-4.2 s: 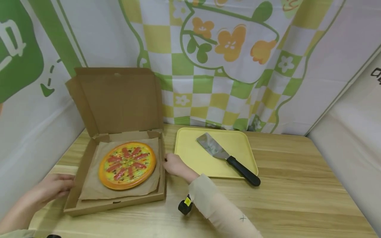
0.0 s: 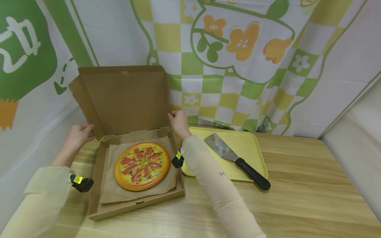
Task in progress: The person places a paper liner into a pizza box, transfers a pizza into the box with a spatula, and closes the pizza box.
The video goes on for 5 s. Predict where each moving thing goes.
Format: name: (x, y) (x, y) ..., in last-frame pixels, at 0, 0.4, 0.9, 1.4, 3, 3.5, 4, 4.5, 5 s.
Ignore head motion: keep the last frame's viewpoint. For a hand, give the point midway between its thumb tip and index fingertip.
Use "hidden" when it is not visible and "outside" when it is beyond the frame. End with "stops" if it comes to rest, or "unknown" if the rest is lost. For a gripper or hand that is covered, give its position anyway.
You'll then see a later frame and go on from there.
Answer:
cardboard pizza box: (132, 145) (132, 146) (132, 147) (131, 152) (132, 166) (131, 166) (133, 168) stops
left hand: (91, 126) (91, 128) (91, 135) (92, 139) unknown
right hand: (165, 117) (166, 116) (164, 119) (164, 119) (162, 126) (164, 136) (164, 139) (166, 143) (165, 153)

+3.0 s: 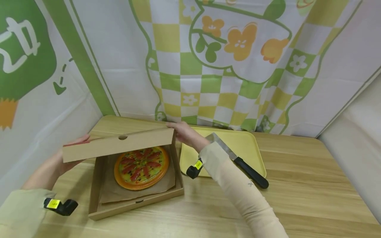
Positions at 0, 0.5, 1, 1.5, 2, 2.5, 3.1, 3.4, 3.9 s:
right hand: (162, 126) (163, 136) (164, 138) (165, 143) (165, 152) (163, 166) (163, 168) (164, 170) unknown

